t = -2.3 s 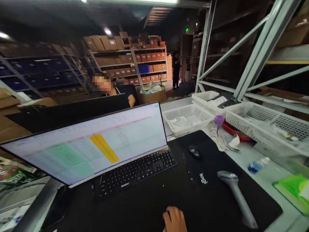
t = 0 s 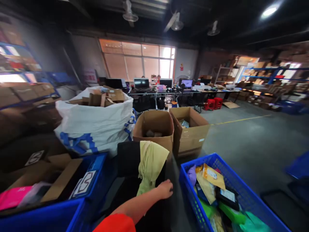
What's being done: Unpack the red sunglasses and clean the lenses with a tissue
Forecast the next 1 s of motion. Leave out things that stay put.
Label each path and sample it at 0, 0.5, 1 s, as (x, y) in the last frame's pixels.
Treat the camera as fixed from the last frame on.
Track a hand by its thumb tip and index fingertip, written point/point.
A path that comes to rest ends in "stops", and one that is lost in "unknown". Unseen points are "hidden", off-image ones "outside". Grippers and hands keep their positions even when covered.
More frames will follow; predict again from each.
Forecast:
black office chair draped with a yellow-green cloth: (135, 173) (135, 173) (141, 174)
left hand: (173, 195)/(172, 190) (171, 148)/(170, 144) (165, 151)/(162, 152)

